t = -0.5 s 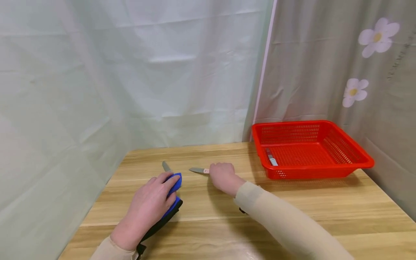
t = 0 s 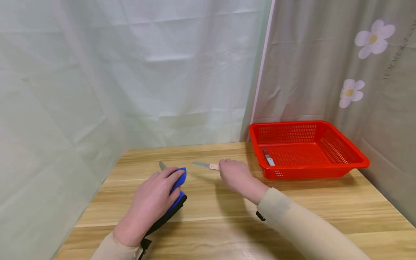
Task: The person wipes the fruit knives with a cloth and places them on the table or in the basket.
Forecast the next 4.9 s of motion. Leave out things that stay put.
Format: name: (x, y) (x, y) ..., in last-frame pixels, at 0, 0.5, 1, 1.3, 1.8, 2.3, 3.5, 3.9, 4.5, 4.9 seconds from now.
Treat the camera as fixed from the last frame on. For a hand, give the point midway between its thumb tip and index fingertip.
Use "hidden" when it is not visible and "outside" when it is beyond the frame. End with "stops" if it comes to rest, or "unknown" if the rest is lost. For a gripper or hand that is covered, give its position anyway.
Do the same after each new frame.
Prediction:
blue and black cloth: (177, 193) (190, 187) (204, 185) (210, 183) (217, 183) (220, 186) (215, 185) (210, 183) (203, 180) (204, 179)
pink-handled fruit knife: (211, 166) (220, 164) (230, 164) (232, 166) (234, 166) (233, 168) (234, 167) stops
left hand: (174, 179) (189, 172) (202, 169) (209, 168) (216, 170) (219, 174) (213, 172) (209, 169) (201, 165) (203, 164)
right hand: (218, 174) (227, 172) (236, 173) (237, 174) (238, 173) (238, 175) (239, 174) stops

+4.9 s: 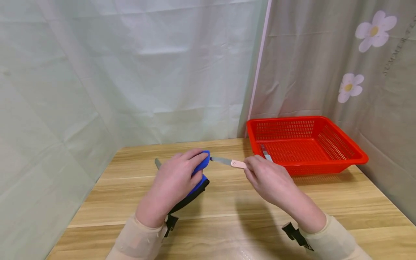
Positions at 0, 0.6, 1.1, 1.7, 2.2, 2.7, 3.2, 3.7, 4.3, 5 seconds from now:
blue and black cloth: (200, 178) (215, 184) (217, 186) (213, 185) (208, 182) (203, 180) (197, 177) (198, 176) (202, 178) (212, 184)
left hand: (198, 162) (215, 172) (217, 174) (212, 172) (207, 168) (201, 165) (194, 161) (195, 159) (200, 162) (212, 170)

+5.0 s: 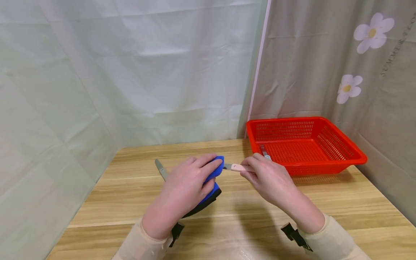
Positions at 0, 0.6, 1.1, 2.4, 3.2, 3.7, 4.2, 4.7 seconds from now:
blue and black cloth: (212, 184) (218, 189) (217, 188) (201, 180) (218, 187) (219, 187) (213, 185) (206, 181)
left hand: (212, 170) (218, 176) (217, 175) (199, 164) (218, 173) (219, 176) (212, 172) (205, 166)

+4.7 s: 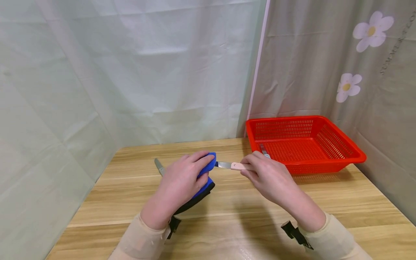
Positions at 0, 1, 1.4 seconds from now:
pink-handled fruit knife: (231, 165) (249, 154) (265, 139)
left hand: (204, 165) (197, 161) (199, 164)
right hand: (235, 172) (252, 162) (270, 148)

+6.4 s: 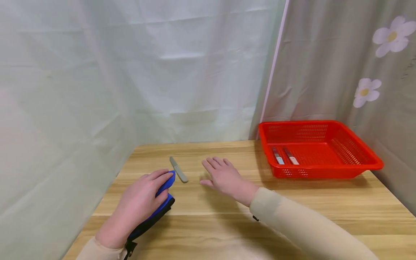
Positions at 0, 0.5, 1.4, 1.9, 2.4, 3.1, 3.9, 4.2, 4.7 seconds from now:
blue and black cloth: (165, 197) (159, 198) (157, 200) (163, 199) (174, 194) (186, 193) (194, 194) (200, 190) (208, 185)
green-handled fruit knife: (177, 169) (177, 169) (179, 169) (189, 168) (205, 167) (223, 172) (231, 174) stops
left hand: (163, 182) (156, 183) (155, 185) (160, 183) (170, 180) (183, 180) (192, 179) (198, 176) (207, 171)
right hand: (195, 173) (178, 187) (175, 190) (186, 189) (205, 189) (226, 196) (230, 184) (228, 183) (232, 180)

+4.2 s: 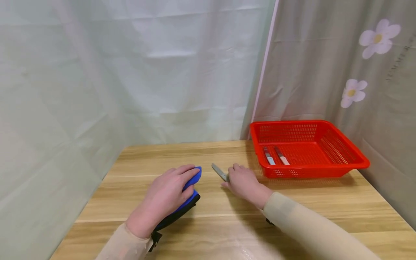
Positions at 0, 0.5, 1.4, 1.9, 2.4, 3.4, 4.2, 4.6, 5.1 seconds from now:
blue and black cloth: (190, 193) (199, 187) (205, 181) (203, 177) (206, 180) (214, 186) (205, 180) (201, 179) (196, 177)
green-handled fruit knife: (222, 175) (221, 174) (224, 170) (224, 169) (227, 167) (227, 168) (228, 165) stops
left hand: (189, 178) (198, 173) (203, 165) (201, 162) (205, 165) (213, 173) (203, 166) (199, 163) (195, 162)
right hand: (220, 184) (223, 181) (225, 177) (227, 174) (229, 172) (228, 173) (230, 171) stops

